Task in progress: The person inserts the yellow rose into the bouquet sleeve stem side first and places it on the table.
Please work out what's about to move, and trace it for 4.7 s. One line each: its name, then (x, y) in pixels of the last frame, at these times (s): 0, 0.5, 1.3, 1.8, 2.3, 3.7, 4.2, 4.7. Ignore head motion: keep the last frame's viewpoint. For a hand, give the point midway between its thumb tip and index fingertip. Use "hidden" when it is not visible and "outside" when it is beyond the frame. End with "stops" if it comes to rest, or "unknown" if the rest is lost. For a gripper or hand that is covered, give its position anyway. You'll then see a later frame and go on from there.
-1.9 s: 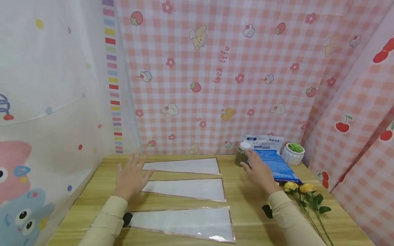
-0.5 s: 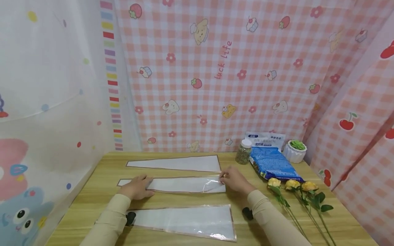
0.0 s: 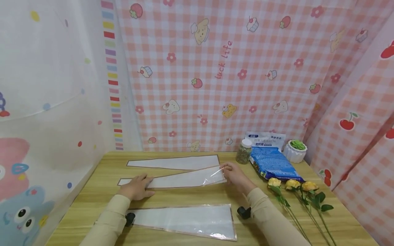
right hand: (220, 168) (218, 168) (217, 176) (215, 184) (213, 177) (208, 175) stops

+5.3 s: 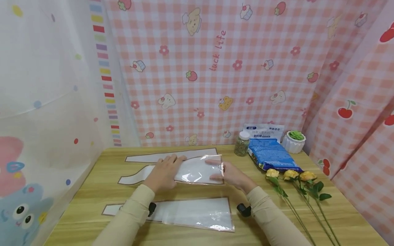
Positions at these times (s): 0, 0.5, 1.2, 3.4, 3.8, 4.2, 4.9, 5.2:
yellow rose with stem: (282, 191) (282, 191) (282, 191) hidden (270, 153) (270, 147) (252, 150) (254, 151)
left hand: (181, 166) (169, 164) (189, 171) (191, 170) stops

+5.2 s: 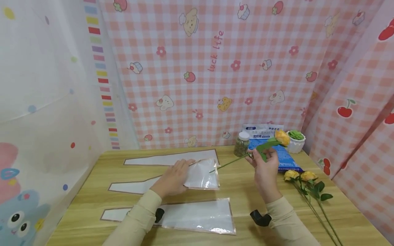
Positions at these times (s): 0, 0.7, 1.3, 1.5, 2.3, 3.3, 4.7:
yellow rose with stem: (254, 152) (240, 158) (227, 161) (224, 163) (227, 159) (212, 164) (199, 173)
right hand: (254, 146) (243, 150) (230, 155) (226, 156) (238, 147) (234, 148) (219, 159)

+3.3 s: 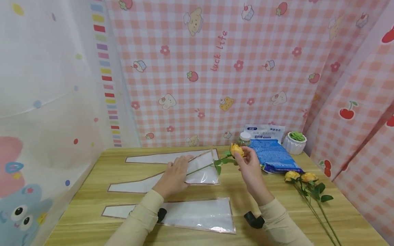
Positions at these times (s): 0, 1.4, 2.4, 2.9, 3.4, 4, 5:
yellow rose with stem: (214, 163) (200, 171) (196, 173) (194, 174) (194, 176) (195, 175) (177, 183)
left hand: (191, 168) (195, 168) (195, 168) (197, 168) (199, 169) (201, 168) (204, 170)
right hand: (235, 148) (221, 159) (218, 162) (217, 162) (216, 164) (210, 162) (203, 174)

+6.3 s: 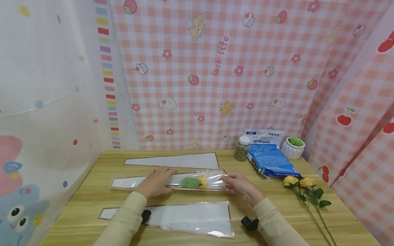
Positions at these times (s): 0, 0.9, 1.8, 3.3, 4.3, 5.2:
clear bouquet sleeve: (179, 161) (179, 161) (179, 158) (182, 163) (193, 150) (189, 154)
left hand: (175, 178) (172, 184) (172, 184) (172, 186) (172, 187) (180, 165)
right hand: (218, 177) (224, 168) (211, 158) (216, 149) (217, 154) (209, 149)

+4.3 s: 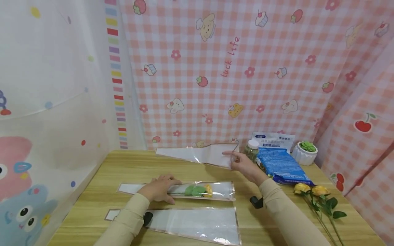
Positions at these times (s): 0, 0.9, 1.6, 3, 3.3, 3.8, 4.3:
clear bouquet sleeve: (201, 154) (197, 158) (194, 161) (189, 164) (191, 166) (192, 166) (194, 167)
left hand: (178, 190) (187, 168) (191, 158) (185, 161) (198, 167) (199, 163) (200, 164)
right hand: (224, 157) (217, 152) (213, 157) (213, 165) (211, 166) (212, 165) (214, 167)

